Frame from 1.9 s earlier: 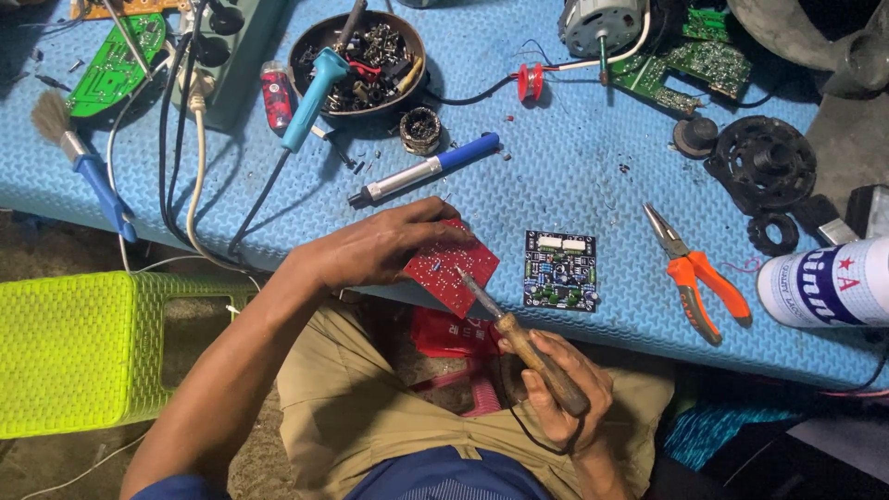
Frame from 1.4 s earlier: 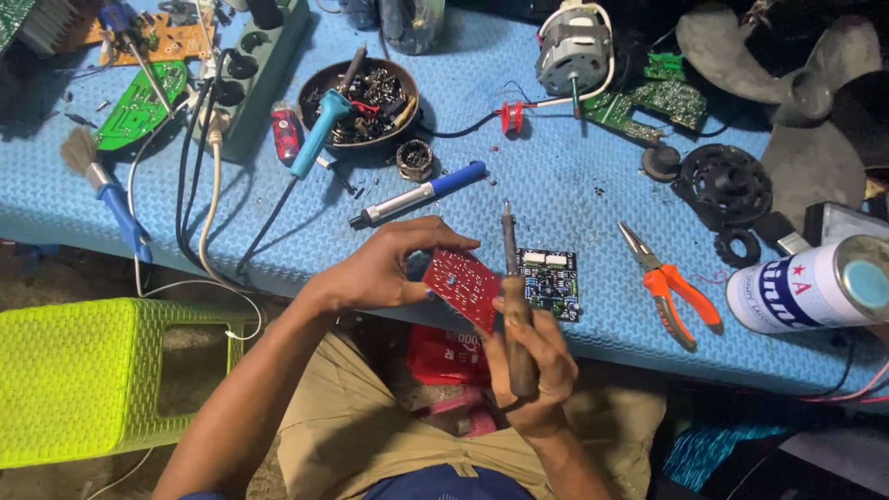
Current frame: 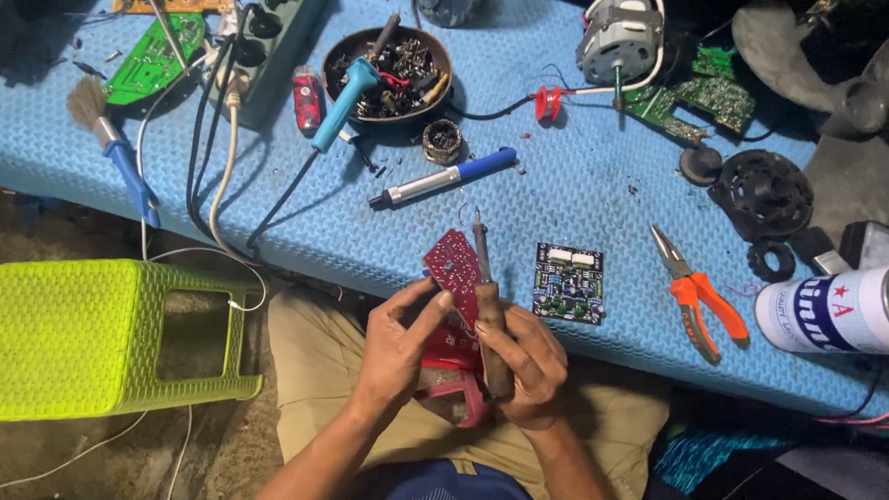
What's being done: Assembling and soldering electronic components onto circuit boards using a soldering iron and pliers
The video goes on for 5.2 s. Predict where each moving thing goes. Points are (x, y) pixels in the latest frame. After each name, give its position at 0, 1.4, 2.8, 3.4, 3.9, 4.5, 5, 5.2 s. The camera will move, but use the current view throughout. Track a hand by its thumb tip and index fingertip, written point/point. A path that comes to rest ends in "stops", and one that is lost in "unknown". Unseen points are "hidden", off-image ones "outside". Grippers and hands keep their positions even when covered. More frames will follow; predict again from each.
red circuit board: (456, 275) (457, 280) (457, 262) (475, 248) stops
wooden-handled soldering iron: (490, 314) (524, 371) (531, 354) (529, 349) (527, 347) (527, 343) stops
left hand: (451, 297)/(450, 278) (440, 304)/(457, 283) (440, 278)/(449, 265) (459, 257)/(453, 243) (462, 257)/(460, 244) (465, 256)/(464, 243) stops
right hand: (488, 338)/(482, 331) (519, 396)/(525, 366) (522, 381)/(538, 354) (522, 372)/(532, 347) (521, 369)/(530, 342) stops

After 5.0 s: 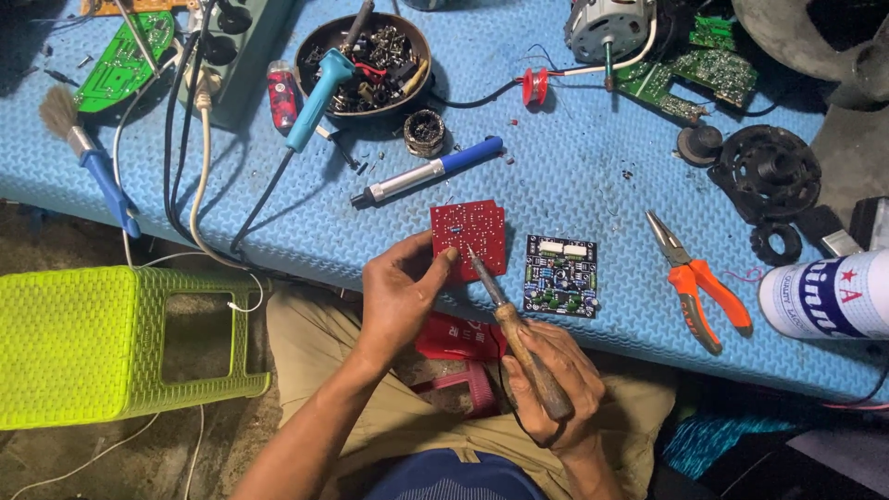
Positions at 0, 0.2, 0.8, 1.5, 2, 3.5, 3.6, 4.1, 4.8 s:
left hand: (452, 250)/(450, 230) (451, 250)/(452, 234) (449, 251)/(440, 247) (450, 254)/(436, 256) (448, 255)/(442, 255) (453, 251)/(453, 244) (454, 253)/(453, 241) (455, 254)/(449, 234) (452, 251)/(443, 234)

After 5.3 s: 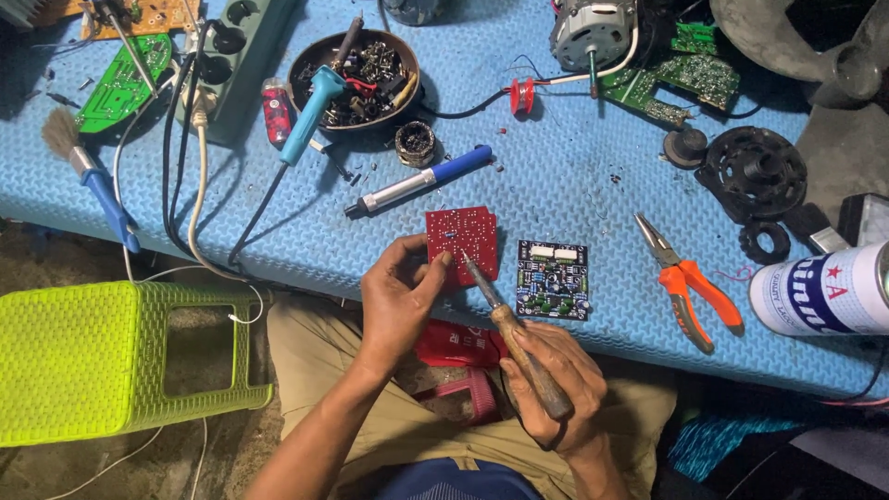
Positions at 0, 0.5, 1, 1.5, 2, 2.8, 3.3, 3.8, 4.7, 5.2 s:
red circuit board: (461, 247) (463, 247) (460, 248) (423, 217) (491, 203) (520, 182) stops
wooden-handled soldering iron: (515, 339) (517, 339) (518, 337) (554, 347) (566, 356) (564, 369) (585, 360) (580, 371) (561, 373) (365, 109)
small blue electronic component: hidden hidden hidden hidden hidden hidden (509, 368) (526, 394) (499, 398) (316, 322)
left hand: (446, 259)/(440, 247) (445, 257)/(439, 243) (446, 254)/(437, 252) (408, 238)/(406, 224) (471, 206)/(461, 194) (458, 243)/(452, 239) (504, 375)/(507, 356) (506, 396)/(524, 386) (485, 404)/(493, 392) (319, 332)/(326, 325)
right hand: (510, 362)/(517, 335) (511, 362)/(518, 337) (514, 360)/(520, 333) (540, 368)/(558, 349) (549, 380)/(570, 362) (547, 389)/(568, 376) (548, 387)/(586, 384) (539, 399)/(583, 399) (525, 398)/(565, 397) (406, 143)/(336, 105)

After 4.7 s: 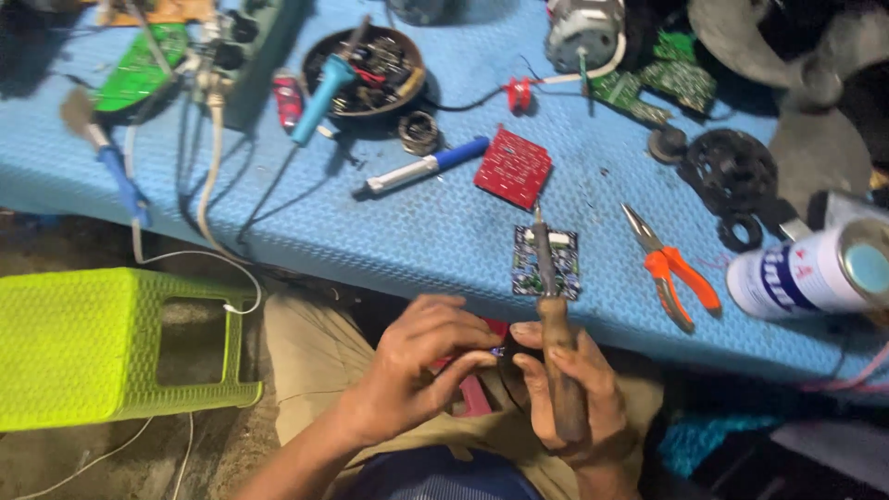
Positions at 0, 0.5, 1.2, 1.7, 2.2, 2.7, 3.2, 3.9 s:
wooden-handled soldering iron: (556, 328) (377, 89) (390, 61) stops
orange-handled pliers: (663, 261) (663, 261) (663, 261) (665, 261) (706, 296) (584, 394) (580, 393) (577, 393)
small blue electronic component: (499, 351) (324, 289) (342, 292) (411, 312) (495, 338) (521, 361) (529, 368) (532, 367)
left hand: (486, 357)/(493, 347) (327, 299)/(334, 292) (342, 303)/(345, 296) (402, 317)/(402, 310) (491, 345)/(494, 335) (516, 362)/(518, 358) (523, 369)/(526, 365) (527, 370)/(529, 368)
right hand: (521, 357)/(559, 350) (414, 123)/(353, 82) (389, 90)/(366, 58) (630, 277)/(663, 232) (692, 308)/(708, 274) (562, 400)/(563, 409) (554, 401)/(553, 402) (561, 387)/(578, 398)

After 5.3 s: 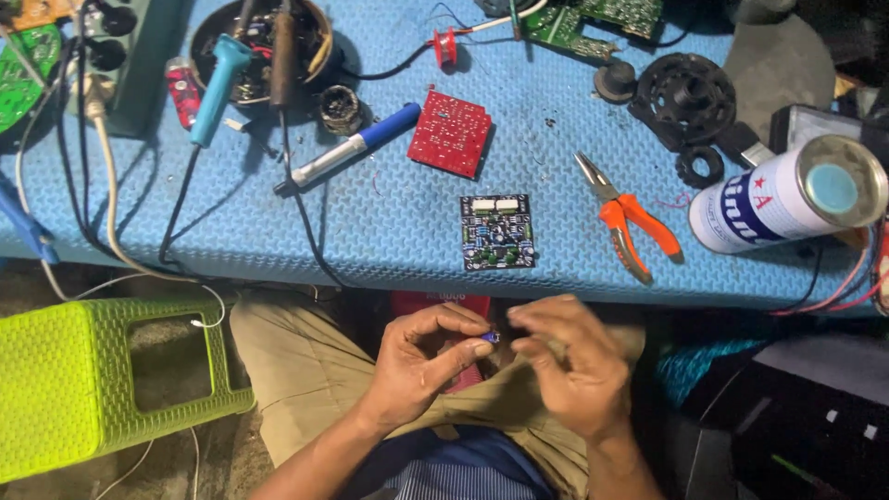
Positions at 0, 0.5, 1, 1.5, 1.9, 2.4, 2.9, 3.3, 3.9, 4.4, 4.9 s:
small blue electronic component: (492, 337) (496, 351) (503, 354) (542, 252) (534, 235) (534, 247) (523, 221) (522, 220) (518, 221) (515, 221) (517, 229)
left hand: (487, 344)/(480, 336) (493, 357)/(489, 354) (499, 357)/(495, 353) (462, 290)/(455, 276) (465, 283)/(452, 254) (478, 266)/(450, 240) (486, 260)/(459, 232) (480, 263)/(463, 233) (470, 258)/(463, 239) (473, 253)/(457, 226) (475, 255)/(464, 241)
right hand: (527, 330)/(529, 309) (510, 357)/(504, 345) (504, 360)/(504, 348) (552, 258)/(551, 248) (542, 237)/(539, 215) (532, 247)/(539, 232) (531, 222)/(524, 212) (529, 220)/(524, 214) (522, 223)/(523, 217) (520, 221)/(519, 216) (517, 232)/(520, 224)

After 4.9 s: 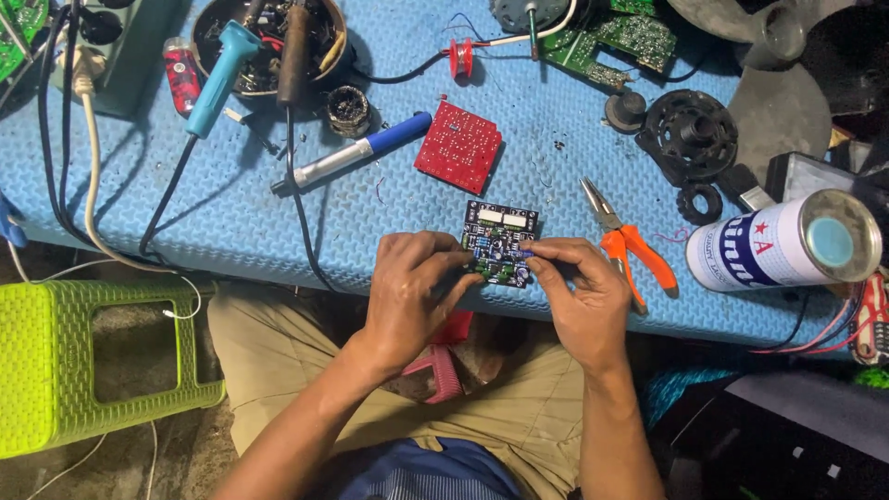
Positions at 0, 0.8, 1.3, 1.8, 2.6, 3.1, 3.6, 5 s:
small blue electronic component: (526, 254) (544, 269) (538, 268) (533, 265) (543, 267) stops
left hand: (481, 277)/(471, 262) (489, 283)/(480, 262) (485, 280)/(485, 247) (483, 280)/(483, 244) stops
right hand: (526, 257)/(530, 250) (547, 277)/(556, 271) (539, 278)/(555, 267) (533, 277)/(551, 264) (547, 270)/(555, 263) (539, 275)/(555, 261) (539, 272)/(552, 262) (541, 275)/(565, 270)

